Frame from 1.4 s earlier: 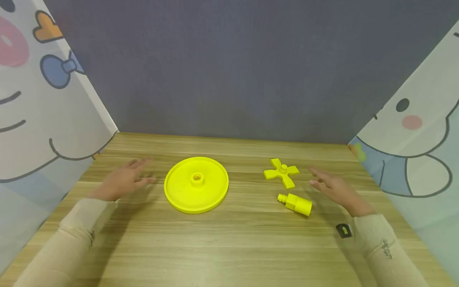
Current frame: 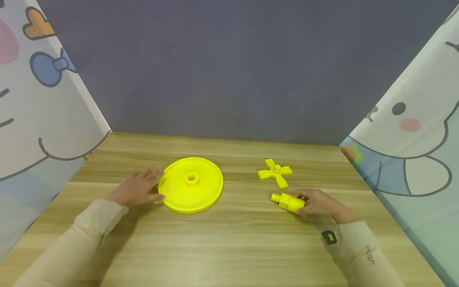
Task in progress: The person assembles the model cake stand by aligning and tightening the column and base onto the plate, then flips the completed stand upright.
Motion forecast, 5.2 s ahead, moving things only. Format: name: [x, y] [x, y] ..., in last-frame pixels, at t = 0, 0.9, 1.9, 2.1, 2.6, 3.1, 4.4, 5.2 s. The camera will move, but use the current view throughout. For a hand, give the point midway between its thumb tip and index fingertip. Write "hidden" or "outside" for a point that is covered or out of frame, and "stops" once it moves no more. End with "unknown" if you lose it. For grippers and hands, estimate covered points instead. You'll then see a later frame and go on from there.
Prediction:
yellow threaded column: [289, 203] [288, 201] [277, 192] [273, 188] [256, 183] [239, 181] [206, 171] [202, 171]
right hand: [297, 208] [294, 207] [286, 196] [281, 193] [265, 188] [244, 184] [209, 173] [203, 170]

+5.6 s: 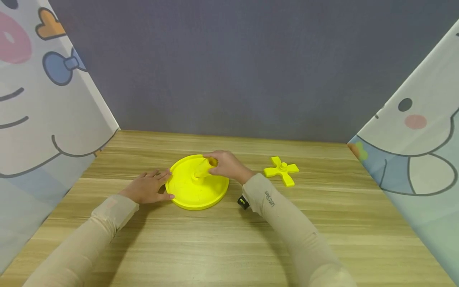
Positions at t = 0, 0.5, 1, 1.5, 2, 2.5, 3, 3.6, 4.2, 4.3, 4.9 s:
right hand: [203, 165] [197, 161] [191, 162] [192, 162] [192, 162] [191, 162] [193, 163] [192, 158] [190, 161] stops

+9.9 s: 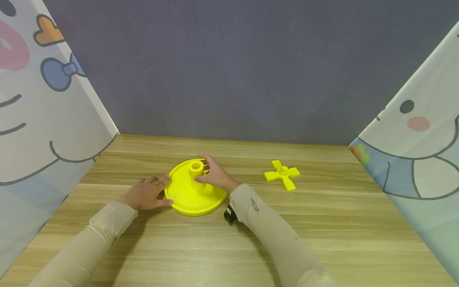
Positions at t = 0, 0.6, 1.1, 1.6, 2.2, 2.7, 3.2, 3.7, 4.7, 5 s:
right hand: [193, 169] [192, 170] [191, 171] [190, 170] [190, 171] [190, 171] [190, 170] [209, 166] [285, 173] [291, 176]

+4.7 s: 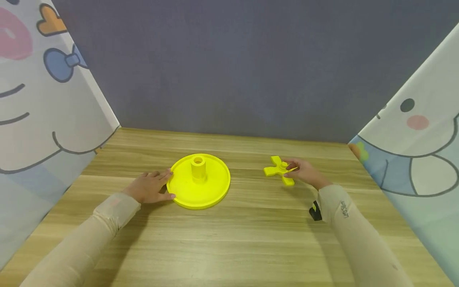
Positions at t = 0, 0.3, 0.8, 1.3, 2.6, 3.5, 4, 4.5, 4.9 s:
yellow cross-shaped base: [282, 169] [282, 169] [282, 169] [281, 169] [265, 172] [254, 173] [252, 173] [249, 170] [245, 163]
right hand: [285, 169] [290, 172] [291, 179] [288, 180] [272, 177] [264, 178] [264, 178] [263, 173] [259, 169]

